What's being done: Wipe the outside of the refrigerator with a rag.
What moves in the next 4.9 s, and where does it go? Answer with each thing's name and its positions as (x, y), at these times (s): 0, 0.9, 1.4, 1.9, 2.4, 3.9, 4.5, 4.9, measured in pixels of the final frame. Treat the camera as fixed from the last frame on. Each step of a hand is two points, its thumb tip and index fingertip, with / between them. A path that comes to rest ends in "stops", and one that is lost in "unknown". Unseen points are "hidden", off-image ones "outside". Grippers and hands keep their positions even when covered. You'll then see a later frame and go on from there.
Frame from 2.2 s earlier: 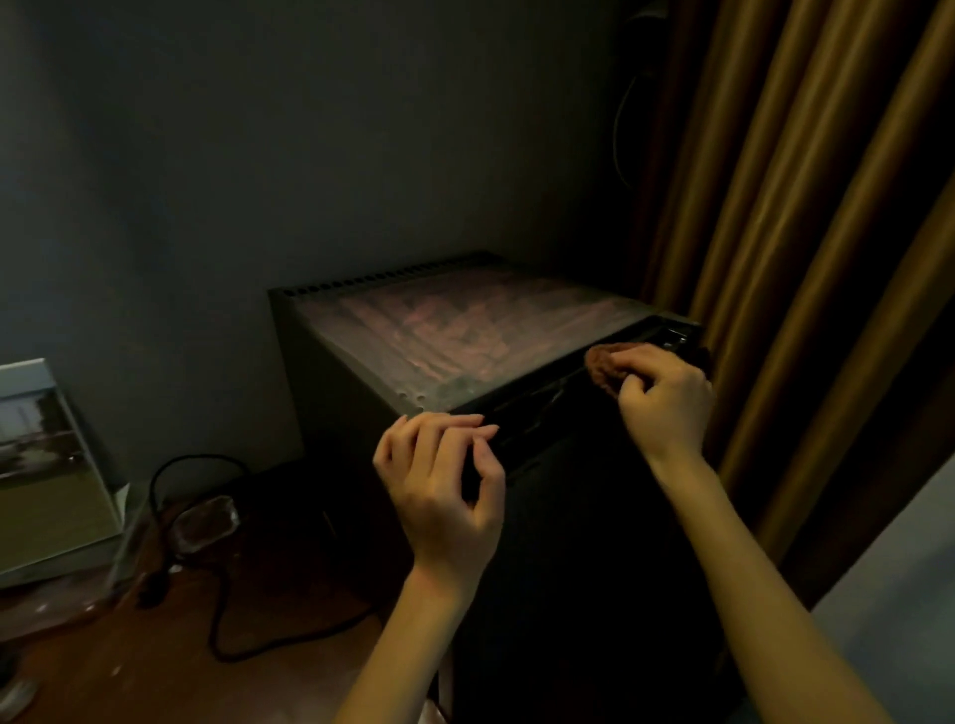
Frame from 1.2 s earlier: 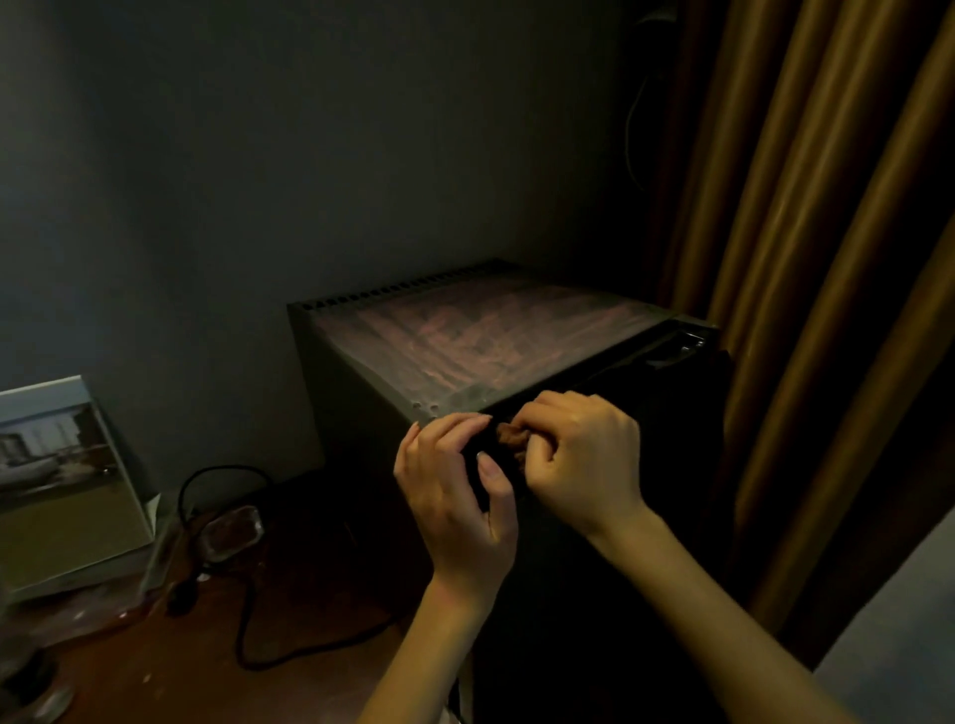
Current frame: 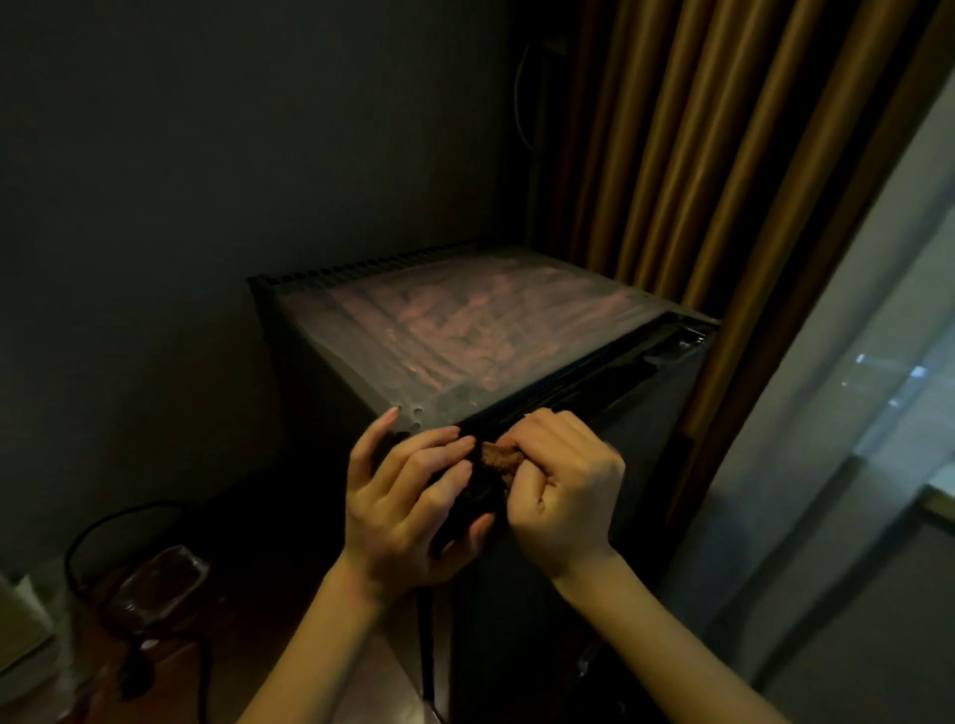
brown rag: (501, 458) (561, 435) (633, 368) (658, 377) (665, 376) (635, 381) (661, 362) (620, 326)
left hand: (488, 500)/(471, 460) (476, 483)/(462, 445) (518, 471)/(509, 425) (575, 397)/(577, 354) (610, 382)/(589, 339) (619, 377)/(572, 357) (627, 390)/(595, 369) (494, 491)/(495, 453)
right hand: (531, 449)/(502, 452) (526, 480)/(477, 459) (665, 357)/(622, 354) (693, 389)/(644, 371) (697, 376)/(648, 368) (672, 415)/(621, 371) (695, 380)/(662, 354) (646, 331)/(617, 300)

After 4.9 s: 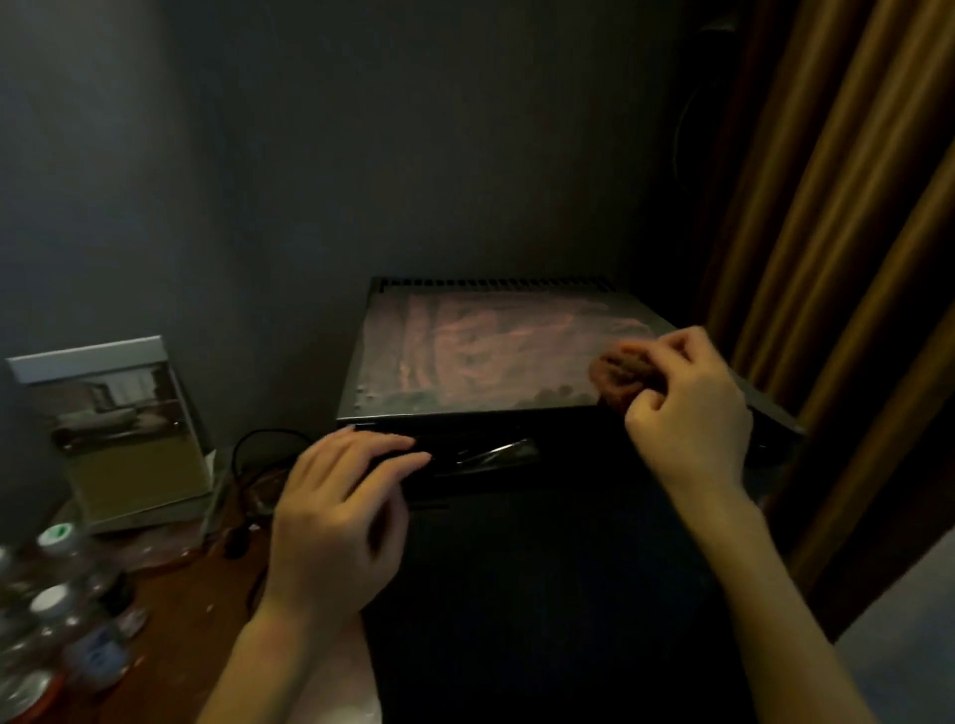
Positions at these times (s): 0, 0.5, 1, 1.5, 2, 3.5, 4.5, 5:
brown rag: (624, 376) (358, 424) (416, 426) (632, 411) (688, 409) (733, 403) (343, 446) (521, 430)
left hand: (392, 473)/(420, 447) (340, 472)/(356, 458) (352, 445)/(373, 444) (348, 449)/(378, 451) (346, 452)/(381, 455) (366, 422)/(393, 431) (275, 440)/(287, 406) (346, 449)/(356, 386)
right hand: (651, 389)/(627, 349) (391, 428)/(351, 416) (454, 439)/(411, 414) (667, 416)/(626, 396) (722, 398)/(689, 388) (721, 395)/(728, 371) (354, 386)/(349, 376) (533, 408)/(537, 414)

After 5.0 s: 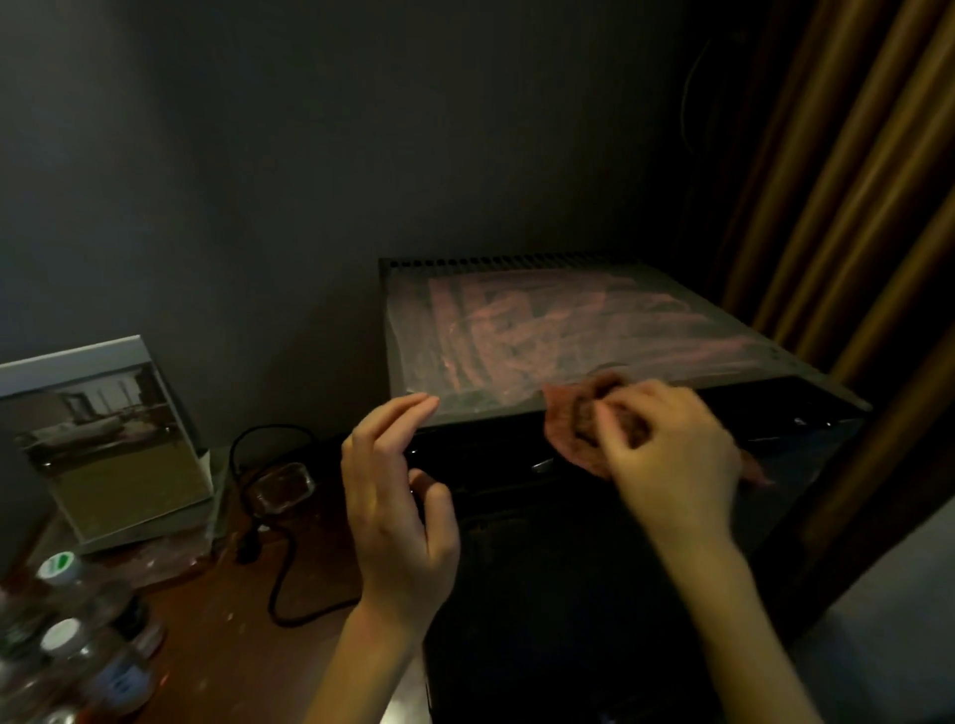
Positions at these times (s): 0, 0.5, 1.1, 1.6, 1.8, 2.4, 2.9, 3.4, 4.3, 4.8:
brown rag: (592, 427) (562, 515) (827, 378) (840, 377) (797, 355) outside (901, 366) (801, 362) (785, 388) (794, 390)
left hand: (423, 467)/(429, 397) (463, 483)/(458, 415) (743, 473)/(755, 412) (747, 473)/(759, 409) (751, 472)/(759, 406) (945, 470)/(909, 423) (876, 392)/(890, 342) (562, 382)/(517, 327) (757, 449)/(776, 356) (749, 441)/(716, 338)
right hand: (607, 404)/(606, 408) (560, 471)/(588, 471) (836, 390)/(831, 376) (838, 393)/(840, 375) (797, 340)/(788, 333) (912, 390)/(919, 361) (882, 367)/(854, 318) (790, 356)/(790, 335) (804, 394)/(761, 361) (814, 397)/(762, 369)

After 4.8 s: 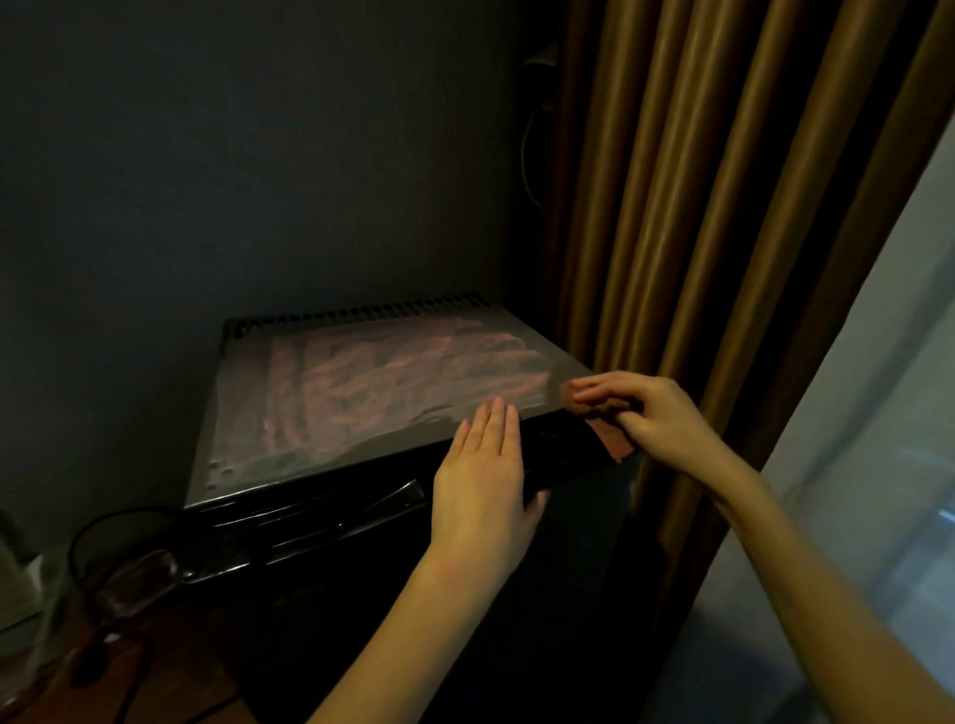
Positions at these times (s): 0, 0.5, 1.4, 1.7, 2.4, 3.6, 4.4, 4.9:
brown rag: (597, 411) (591, 399) (468, 400) (423, 425) (323, 467) (280, 416) (287, 459) (310, 442)
left hand: (550, 464)/(512, 374) (532, 468)/(503, 385) (396, 527)/(397, 479) (277, 515)/(290, 497) (202, 527)/(249, 519) (203, 541)/(235, 521) (204, 549)/(207, 534) (165, 520)/(197, 530)
right hand: (616, 415)/(568, 395) (611, 395)/(567, 388) (485, 407)/(454, 399) (450, 429)/(411, 425) (355, 467)/(300, 465) (310, 422)/(267, 426) (318, 466)/(274, 442) (341, 450)/(302, 419)

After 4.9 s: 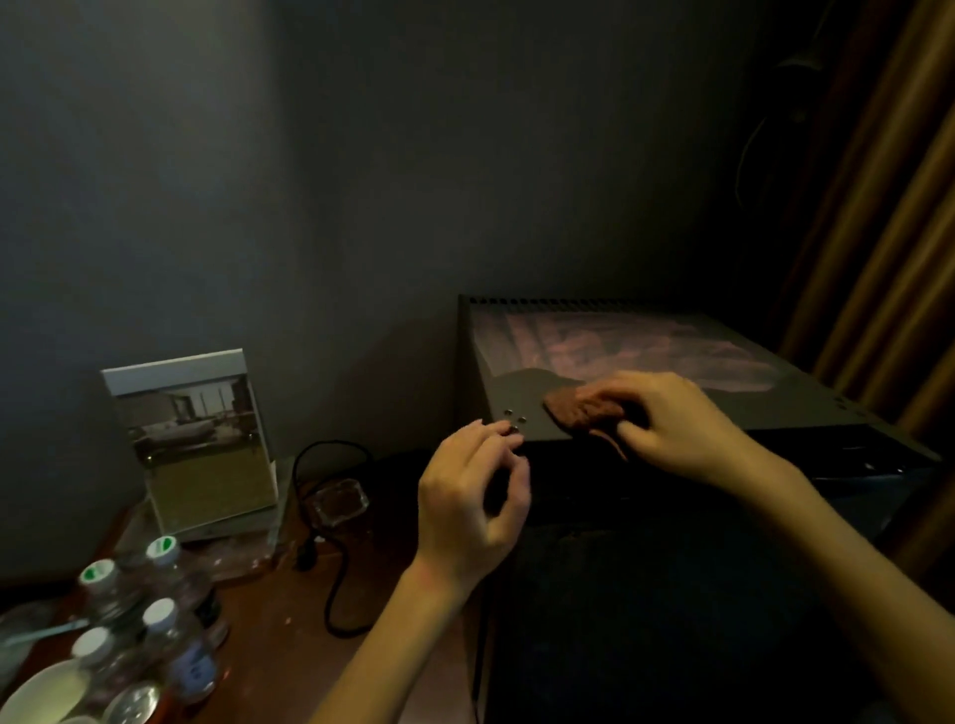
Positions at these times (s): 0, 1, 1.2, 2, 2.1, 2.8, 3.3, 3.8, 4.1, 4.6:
brown rag: (583, 411) (578, 434) (559, 394) (693, 414) (651, 410) (669, 377) (653, 385) (713, 397) (707, 362) (660, 391)
left hand: (520, 446)/(519, 461) (502, 389)/(479, 387) (501, 391)/(475, 383) (611, 413)/(641, 406) (614, 411)/(638, 402) (619, 417)/(643, 392) (626, 420)/(645, 389) (637, 419)/(643, 388) (625, 420)/(643, 388) (628, 418)/(644, 386)
right hand: (613, 422)/(578, 389) (586, 433)/(556, 412) (562, 391)/(541, 381) (697, 412)/(673, 399) (649, 405)/(628, 395) (673, 375)/(655, 368) (656, 382)/(637, 372) (723, 395)/(702, 376) (713, 361)/(702, 353) (670, 391)/(657, 368)

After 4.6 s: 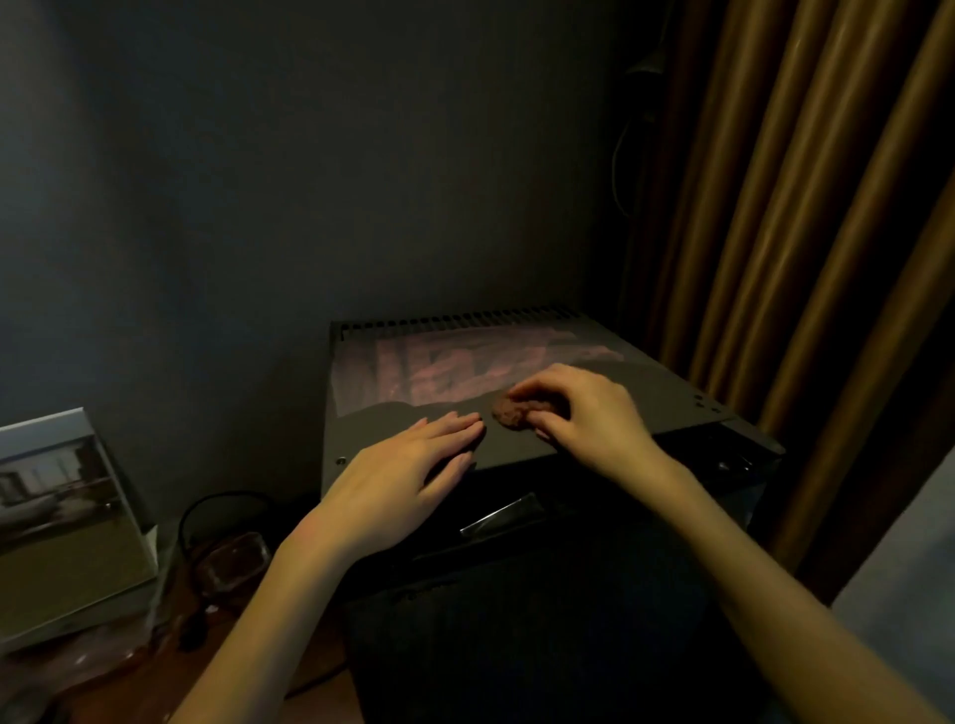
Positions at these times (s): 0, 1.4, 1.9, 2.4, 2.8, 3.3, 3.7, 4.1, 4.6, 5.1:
brown rag: (518, 411) (500, 421) (553, 409) (488, 384) (464, 425) (513, 388) (311, 418) (410, 407) (442, 365) (430, 382)
left hand: (472, 450)/(493, 410) (478, 463)/(477, 425) (463, 461)/(464, 429) (435, 452)/(428, 423) (436, 449)/(434, 440) (437, 443)/(434, 441) (428, 438)/(420, 456) (422, 434)/(415, 455) (416, 431)/(415, 407) (416, 431)/(389, 393)
right hand: (527, 410)/(514, 387) (522, 422)/(495, 410) (579, 418)/(554, 409) (528, 389)/(485, 382) (488, 433)/(457, 423) (510, 391)/(502, 388) (348, 413)/(314, 415) (422, 408)/(403, 413) (456, 369)/(437, 373) (444, 382)/(419, 379)

